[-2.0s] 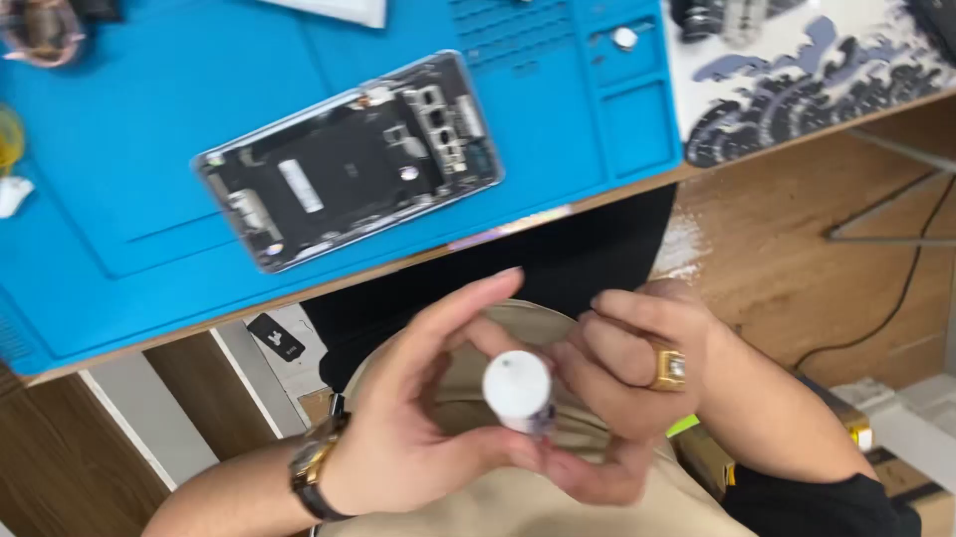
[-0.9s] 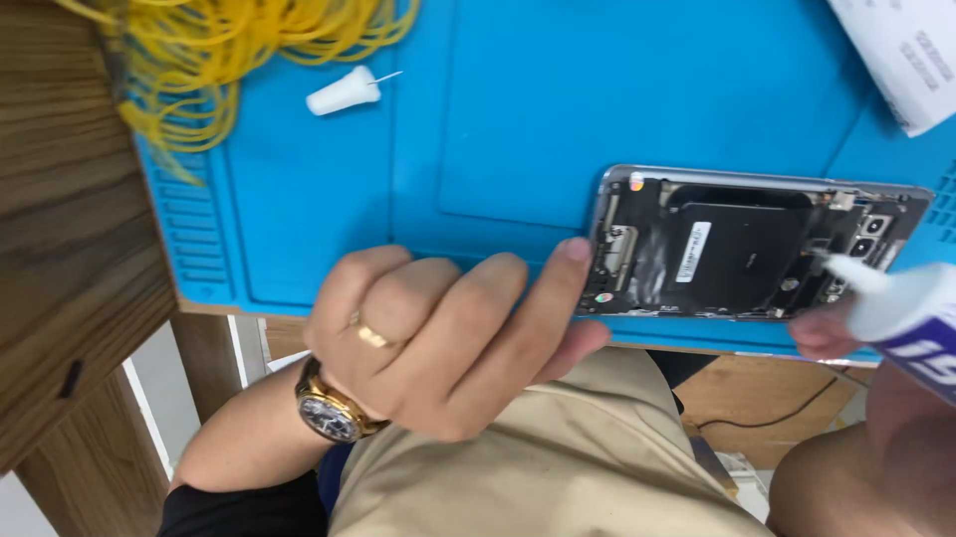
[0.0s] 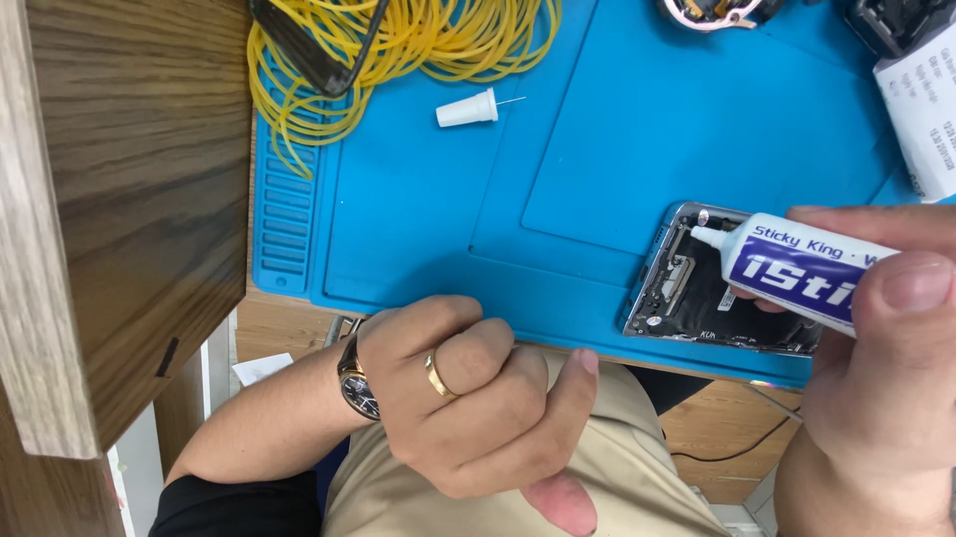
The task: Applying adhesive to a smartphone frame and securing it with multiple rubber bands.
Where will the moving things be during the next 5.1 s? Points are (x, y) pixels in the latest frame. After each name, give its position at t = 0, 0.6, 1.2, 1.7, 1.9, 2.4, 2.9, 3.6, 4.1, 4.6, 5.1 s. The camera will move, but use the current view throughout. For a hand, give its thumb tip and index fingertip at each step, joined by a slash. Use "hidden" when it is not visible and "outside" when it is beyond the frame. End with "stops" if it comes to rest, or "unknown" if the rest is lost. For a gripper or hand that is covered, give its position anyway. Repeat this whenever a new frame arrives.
white and purple glue tube: (836, 280) (836, 275) (855, 255) (867, 261) (868, 264) (885, 268) (908, 276) (918, 287) (930, 299) (946, 295) outside
left hand: outside/(591, 366) (587, 525)/(588, 351) (607, 486)/(598, 342) (608, 477)/(601, 340) (610, 476)/(601, 337) (620, 468)/(602, 337) (625, 461)/(599, 337) (597, 404)/(586, 341) (598, 467)/(578, 336) (568, 444)/(558, 332) (570, 436)/(552, 333)
right hand: (908, 259)/(805, 221) (880, 244)/(790, 221) (927, 216)/(810, 207) (944, 225)/(832, 202) (939, 230)/(834, 210) outside/(838, 225) outside/(855, 232) outside/(877, 246) outside/(891, 258) outside/(902, 249) outside/(904, 259)

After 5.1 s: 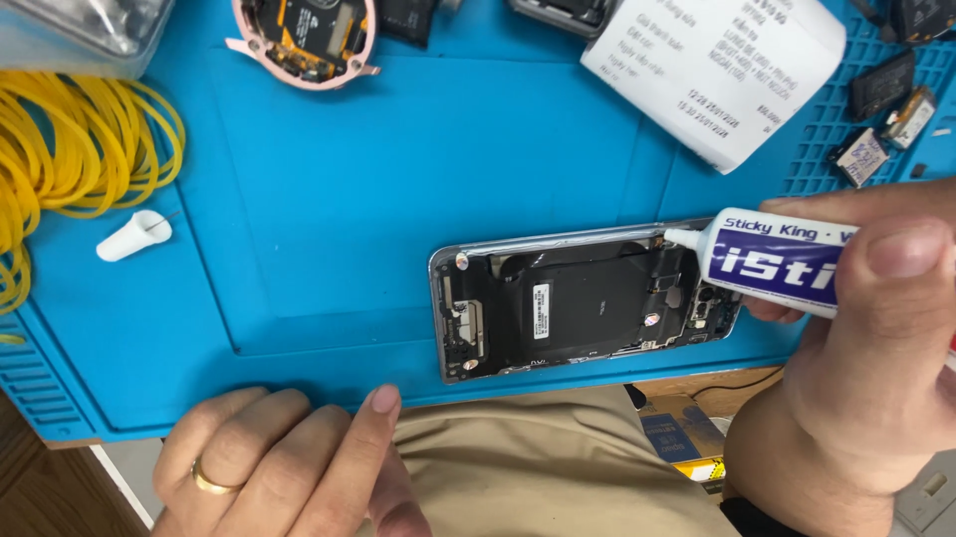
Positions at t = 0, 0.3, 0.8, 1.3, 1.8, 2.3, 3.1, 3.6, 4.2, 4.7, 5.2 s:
white and purple glue tube: (819, 265) (832, 268) (844, 264) (859, 262) (866, 260) (876, 259) (890, 261) (894, 271) (895, 287) (885, 303) (879, 306)
left hand: (409, 512)/(391, 395) (401, 519)/(384, 392) (414, 516)/(379, 390) (399, 515)/(377, 384) (383, 490)/(369, 382) (376, 468)/(367, 376) (376, 474)/(359, 371) (361, 459)/(354, 372) (366, 471)/(355, 373) (337, 442)/(350, 370) (352, 453)/(350, 366)
right hand: (905, 211)/(768, 222) (892, 204)/(793, 203) (936, 205)/(794, 214) (941, 217)/(810, 217) outside/(819, 212) outside/(835, 217) outside/(857, 208) outside/(857, 221) outside/(851, 242) outside/(846, 256) outside/(843, 253)

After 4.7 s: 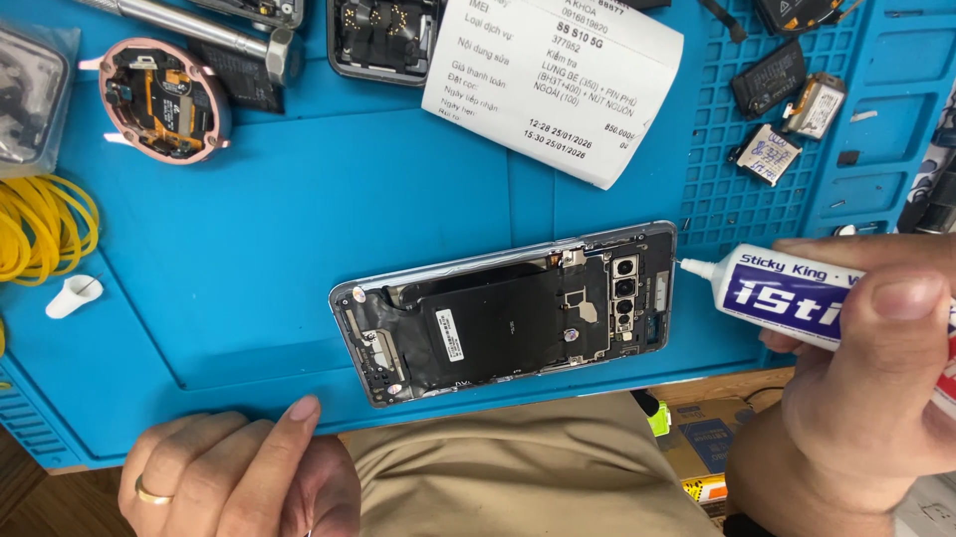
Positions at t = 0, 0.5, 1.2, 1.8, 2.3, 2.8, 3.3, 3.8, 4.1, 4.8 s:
white and purple glue tube: (826, 306) (827, 308) (830, 316) (806, 341) (808, 357) (806, 373) (802, 390) (801, 378) (798, 398) (796, 382)
left hand: (289, 467)/(302, 398) (299, 477)/(301, 394) (268, 437)/(290, 398) (303, 435)/(283, 400) (318, 447)/(281, 400) (303, 448)/(280, 399) (262, 438)/(275, 404) (268, 474)/(272, 408) (304, 501)/(276, 401) (255, 438)/(271, 406)
right hand: (908, 260)/(794, 255) (893, 255)/(794, 251) (900, 270)/(799, 266) (835, 310)/(785, 288) (865, 321)/(790, 307) (873, 336)/(780, 317) (874, 393)/(786, 346) (883, 382)/(789, 335) (874, 404)/(788, 351) (884, 400)/(793, 328)

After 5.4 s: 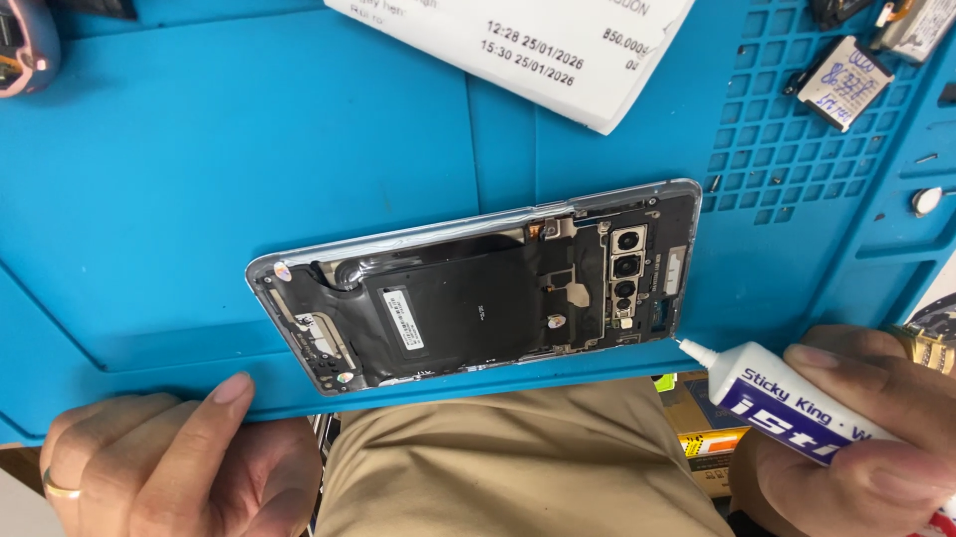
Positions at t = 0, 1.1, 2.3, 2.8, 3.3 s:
white and purple glue tube: (814, 421) (769, 447) (735, 464) (727, 465) (654, 458)
left hand: (229, 434)/(233, 382) (259, 466)/(257, 385) (264, 508)/(285, 402) (268, 530)/(280, 408) outside/(264, 415)
right hand: (862, 432)/(864, 404) (785, 378)/(864, 423) (742, 436)/(706, 484) (704, 476)/(710, 429) (652, 512)/(652, 388)

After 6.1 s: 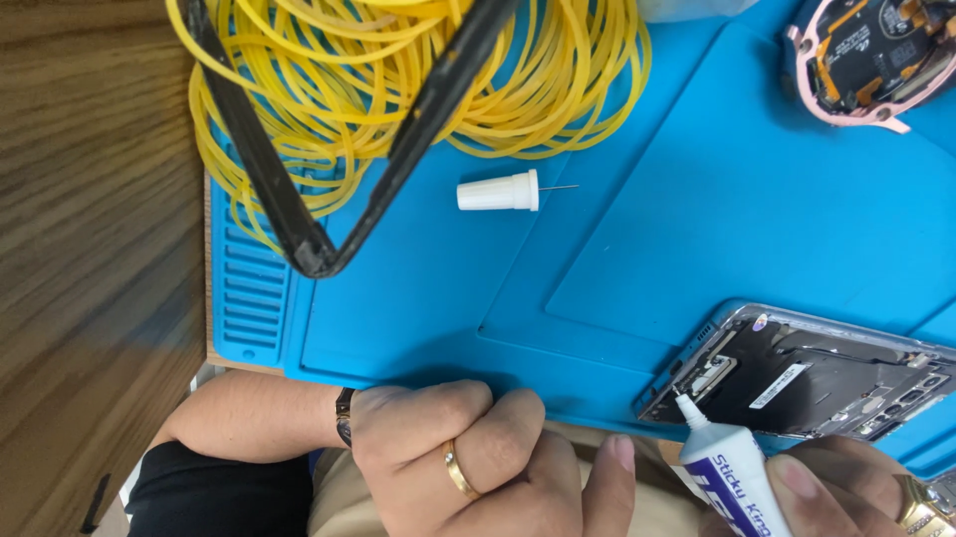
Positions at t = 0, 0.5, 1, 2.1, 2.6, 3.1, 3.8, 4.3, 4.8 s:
white and purple glue tube: hidden hidden (749, 471) hidden (716, 507) (728, 522) outside outside outside
left hand: (609, 445)/(607, 446) (606, 451)/(584, 464) (563, 459)/(611, 466) (611, 426)/(564, 456) (624, 439)/(643, 444) (619, 461)/(640, 456) outside outside outside/(431, 494)

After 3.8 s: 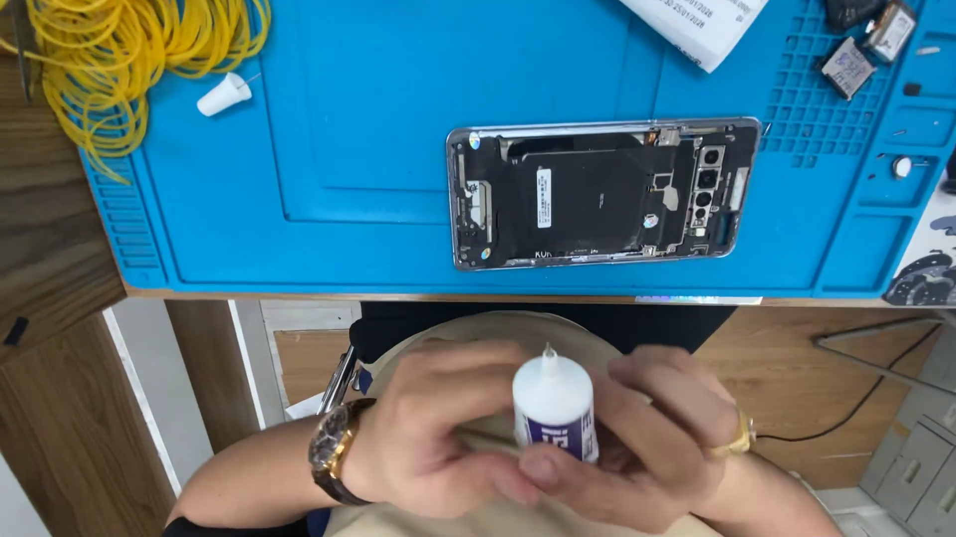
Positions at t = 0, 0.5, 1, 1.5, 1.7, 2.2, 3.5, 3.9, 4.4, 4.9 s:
white and purple glue tube: (557, 418) (222, 399) (218, 408) outside outside outside (569, 431) (613, 436) (625, 435) (628, 426)
white glue cap with pin: (224, 95) (224, 95) (224, 95) (224, 95) (224, 95) (224, 95) (802, 463) (823, 468) (828, 464) (812, 435)
left hand: (521, 507)/(537, 416) (212, 448)/(252, 355) (259, 422)/(271, 319) outside/(692, 467) outside/(745, 480) outside (593, 492)/(646, 414) (649, 492)/(685, 418) (654, 487)/(691, 411) (656, 477)/(688, 401)
right hand: (527, 462)/(535, 475) (560, 268)/(528, 272) (537, 279)/(503, 266) (567, 485)/(906, 439) outside/(870, 395) (850, 399)/(812, 279) (796, 483)/(813, 425) (828, 494)/(823, 438) (839, 492)/(831, 435) (818, 449)/(817, 412)

